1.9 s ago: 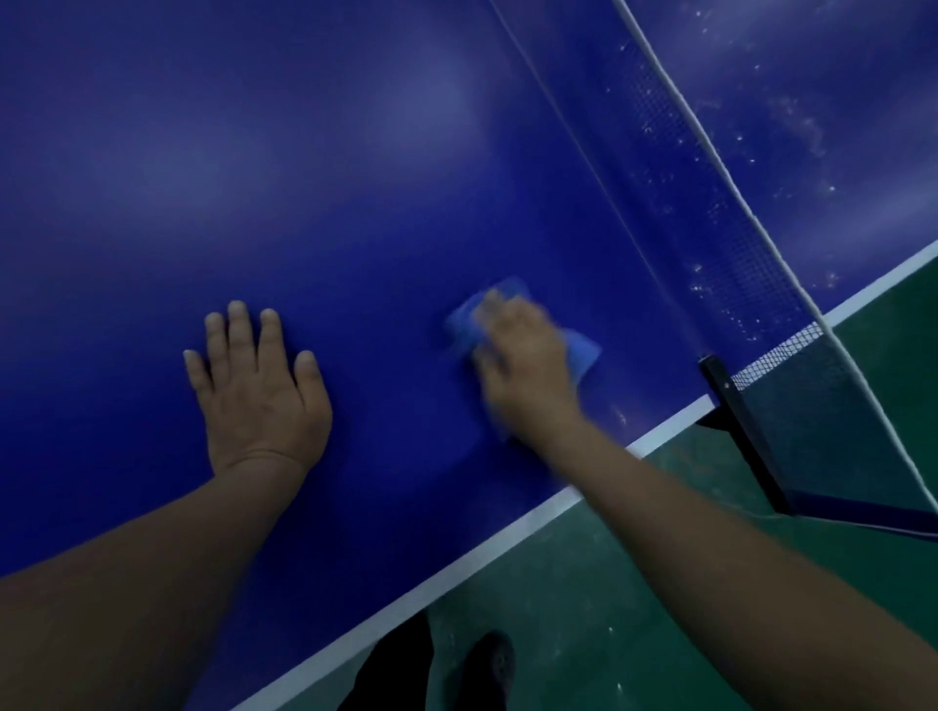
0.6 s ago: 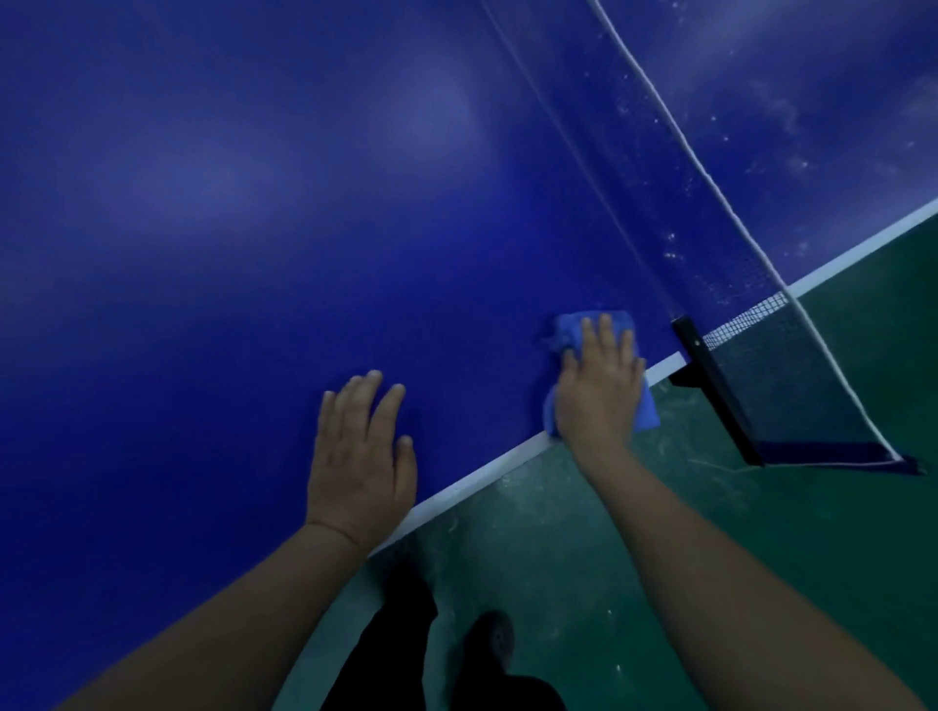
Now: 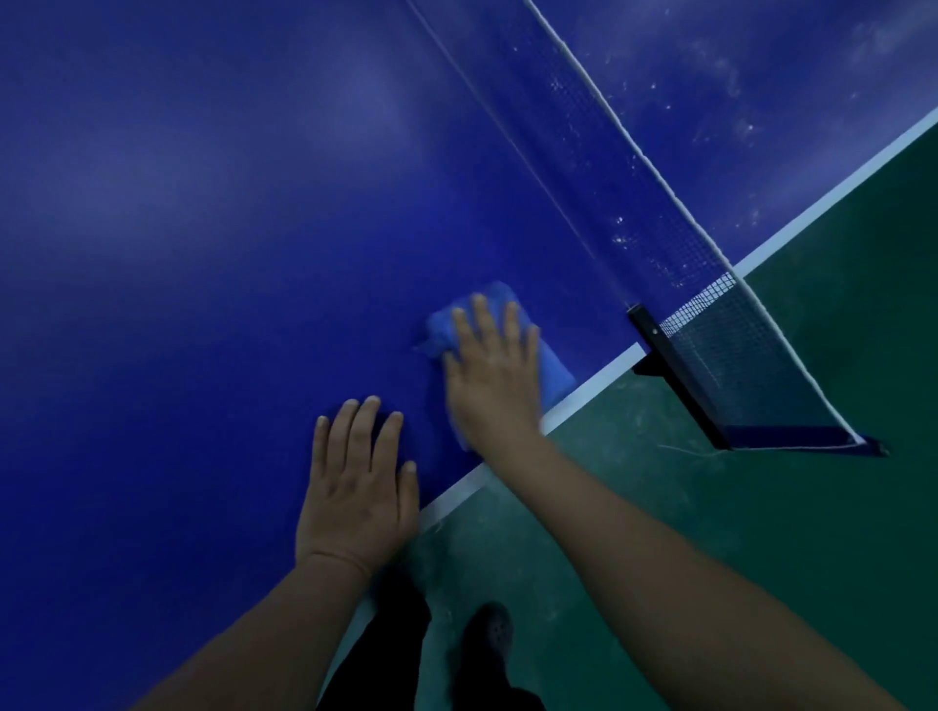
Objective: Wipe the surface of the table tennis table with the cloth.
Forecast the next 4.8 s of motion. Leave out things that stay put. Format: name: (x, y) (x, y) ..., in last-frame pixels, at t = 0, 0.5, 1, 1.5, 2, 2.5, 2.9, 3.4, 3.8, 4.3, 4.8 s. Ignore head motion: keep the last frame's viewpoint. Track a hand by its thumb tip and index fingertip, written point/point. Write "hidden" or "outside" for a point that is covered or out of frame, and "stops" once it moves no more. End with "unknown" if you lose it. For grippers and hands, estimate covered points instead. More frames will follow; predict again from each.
blue cleaning cloth: (497, 361) (604, 372) (618, 378) (907, 348) (936, 233) (638, 106) (659, 211) (667, 260) (641, 243) (678, 280) (660, 263)
left hand: (405, 463)/(385, 419) (404, 461)/(383, 418) (500, 480)/(478, 439) (738, 441)/(672, 412) outside/(892, 285) (756, 290)/(695, 293) (722, 332)/(679, 351) (717, 343)/(681, 367) (723, 336)/(677, 365) (735, 330)/(678, 362) (741, 339)/(687, 360)
right hand: (449, 352)/(460, 312) (584, 373)/(602, 346) (616, 393)/(618, 355) (937, 350)/(861, 291) outside/(891, 188) (643, 99)/(609, 82) (672, 237)/(624, 233) (692, 287)/(650, 297) (657, 271)/(610, 278) (706, 313)/(663, 320) (683, 287)/(645, 304)

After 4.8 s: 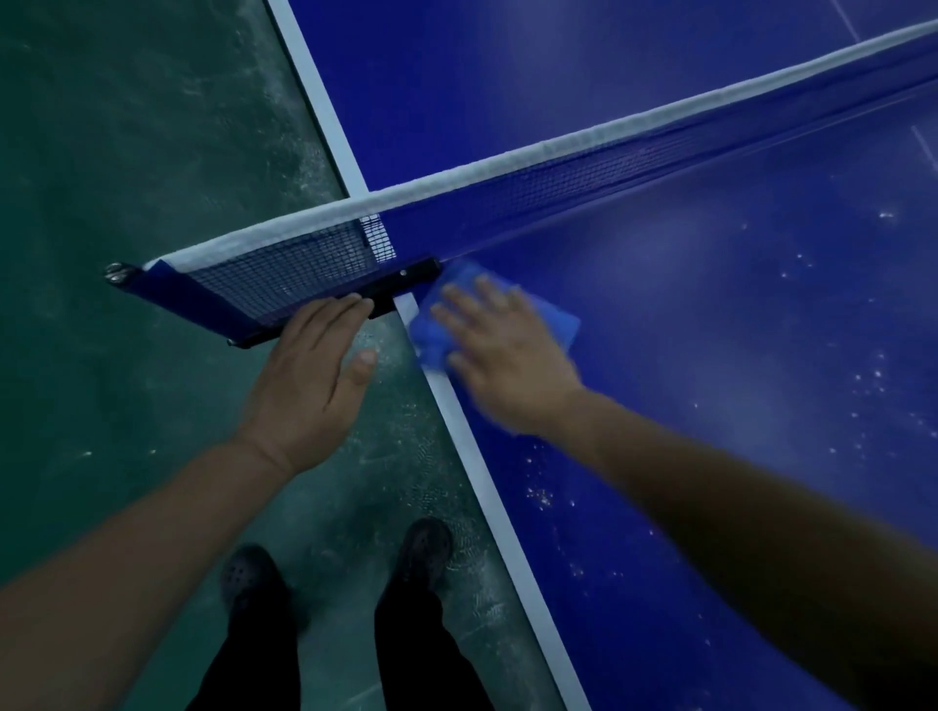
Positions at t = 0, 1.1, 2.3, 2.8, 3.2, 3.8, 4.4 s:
blue cleaning cloth: (492, 330) (639, 407) (622, 446) (639, 640) outside (700, 518) (775, 709)
left hand: (368, 346)/(362, 305) (523, 336)/(532, 295) (527, 325)/(545, 291) stops
right hand: (458, 351)/(446, 307) (596, 418)/(593, 372) (597, 396)/(643, 379) (643, 582)/(696, 594) outside (670, 484)/(689, 462) (803, 655)/(848, 683)

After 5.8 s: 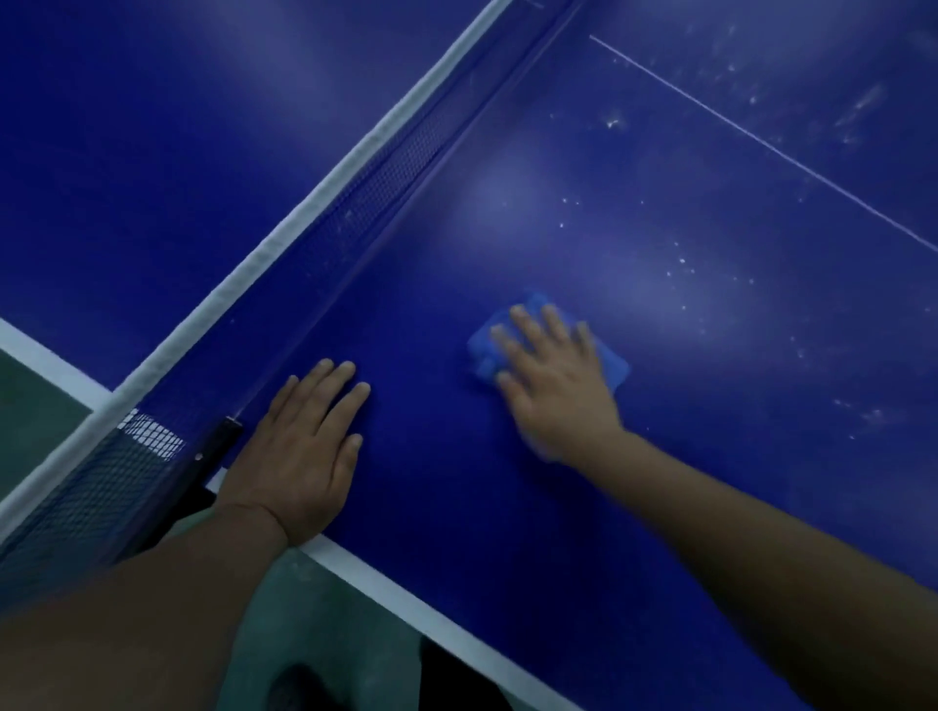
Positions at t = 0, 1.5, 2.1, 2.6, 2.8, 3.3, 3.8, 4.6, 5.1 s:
blue cleaning cloth: (547, 364) (445, 230) (631, 201) (609, 199) (698, 181) (545, 116) (589, 60) (692, 150) (806, 211)
left hand: (354, 429)/(356, 385) (402, 396)/(394, 350) (403, 392)/(392, 355) (446, 318)/(436, 283) (495, 237)/(486, 198) (493, 249)/(486, 221) (489, 255)/(485, 224) (490, 251)/(482, 221) (494, 245)/(483, 217)
right hand: (507, 373)/(503, 331) (420, 258)/(399, 229) (598, 189)/(607, 166) (574, 198)/(573, 170) (665, 161)/(682, 137) (518, 126)/(503, 110) (555, 47)/(562, 27) (670, 119)/(695, 104) (795, 176)/(827, 174)

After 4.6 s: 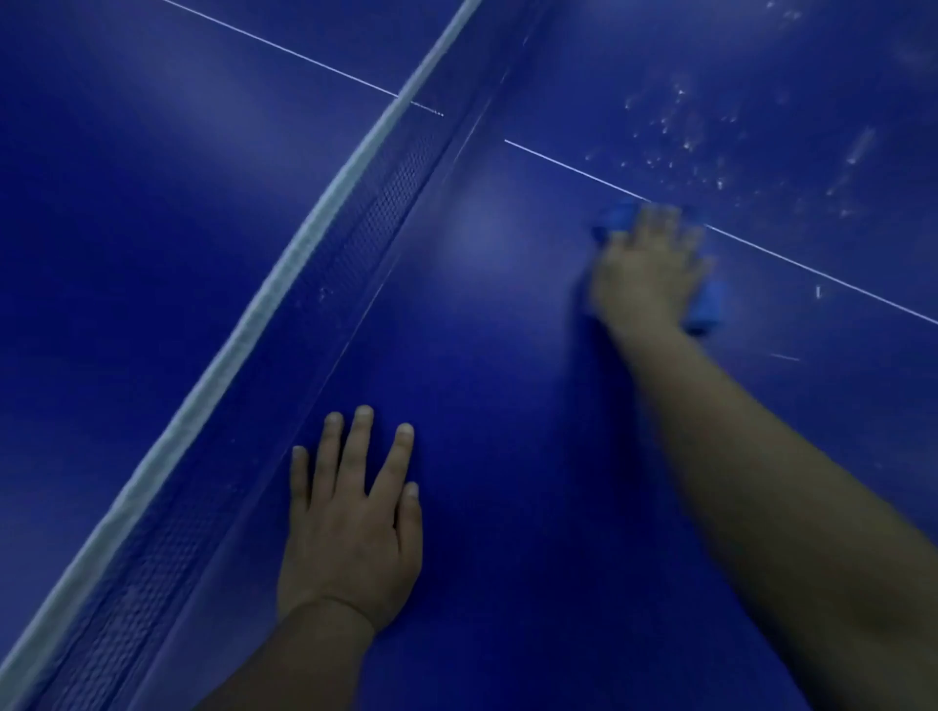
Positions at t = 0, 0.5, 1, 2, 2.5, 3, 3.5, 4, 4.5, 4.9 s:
blue cleaning cloth: (657, 270) (815, 330) (833, 330) (762, 318) (826, 312) (646, 282) (692, 473) (781, 446) (866, 450) (645, 710)
left hand: (405, 485)/(394, 429) (407, 483)/(394, 427) (410, 481)/(395, 424) (410, 482)/(394, 423) (408, 482)/(392, 424) (412, 481)/(396, 422) (409, 480)/(392, 424) (414, 481)/(395, 419) (414, 485)/(397, 418) (391, 512)/(376, 439)
right hand: (622, 239)/(651, 210) (793, 291)/(833, 277) (818, 293)/(855, 282) (716, 297)/(736, 263) (781, 280)/(796, 261) (613, 285)/(612, 245) (645, 511)/(630, 444) (721, 444)/(732, 390) (816, 415)/(850, 381) outside/(564, 691)

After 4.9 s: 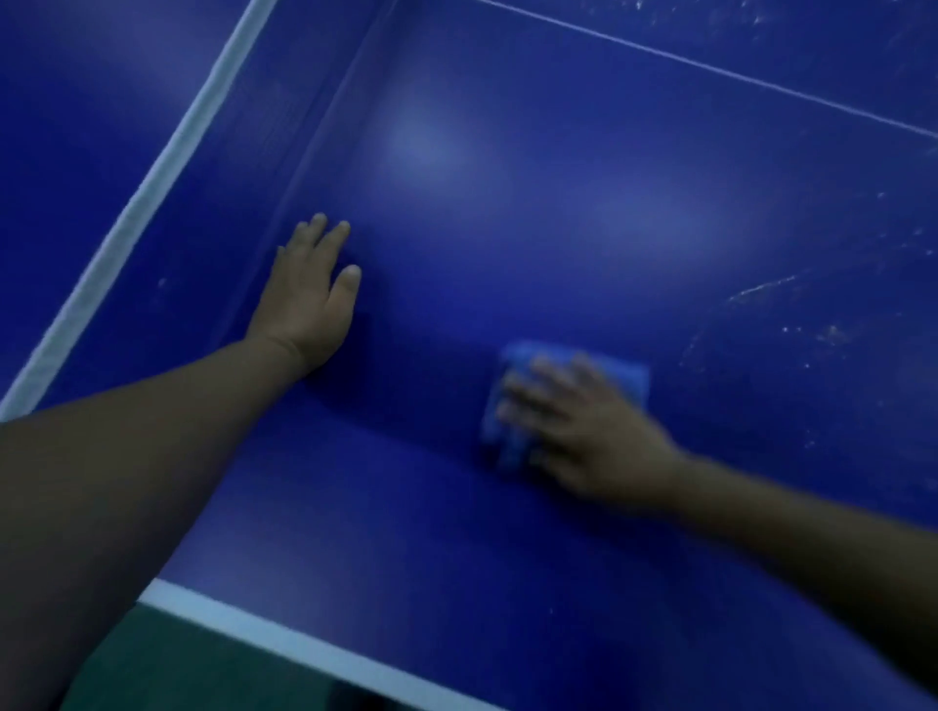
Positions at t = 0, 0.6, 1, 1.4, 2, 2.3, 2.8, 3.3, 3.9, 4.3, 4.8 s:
blue cleaning cloth: (564, 405) (524, 407) (427, 328) (418, 276) (405, 431) (377, 568) (431, 547) (468, 563) (428, 472) (663, 630) (691, 663)
left hand: (351, 267)/(338, 229) (248, 481)/(245, 426) (245, 482)/(247, 428) (235, 480)/(233, 425) (230, 480)/(232, 426) (229, 480)/(229, 422) (233, 476)/(225, 419) (239, 480)/(227, 420) (250, 488)/(250, 423) stops
right hand: (530, 451)/(503, 403) (491, 452)/(462, 406) (386, 363)/(371, 315) (377, 306)/(365, 261) (358, 473)/(349, 420) (352, 633)/(305, 584) (379, 578)/(383, 510) (413, 576)/(436, 511) (372, 472)/(398, 417) (638, 579)/(689, 552) (652, 615)/(700, 581)

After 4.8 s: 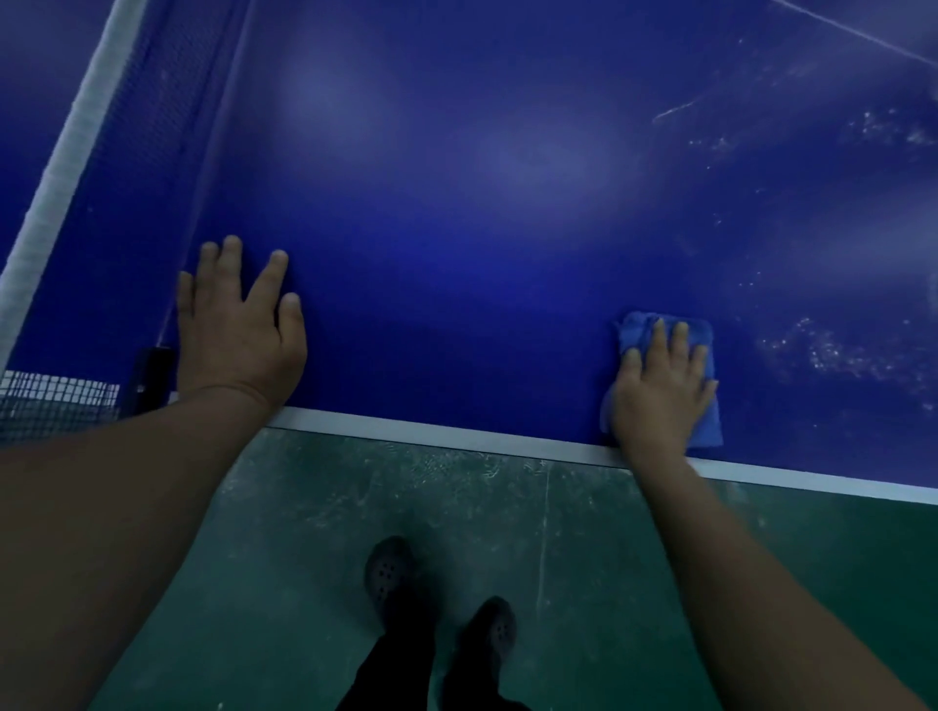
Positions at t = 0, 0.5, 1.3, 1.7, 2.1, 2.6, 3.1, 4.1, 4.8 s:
blue cleaning cloth: (664, 380) (681, 401) (633, 346) (647, 216) (663, 56) (650, 37) (727, 19) (670, 33) (609, 14)
left hand: (285, 296)/(265, 252) (288, 296)/(267, 251) (298, 296)/(271, 252) (531, 173)/(508, 141) (571, 110)/(554, 74) (561, 123)/(544, 97) stops
right hand: (633, 354)/(662, 325) (642, 384)/(662, 352) (588, 369)/(578, 322) (609, 235)/(596, 199) (639, 59)/(619, 40) (622, 45)/(602, 23) outside (638, 24)/outside outside

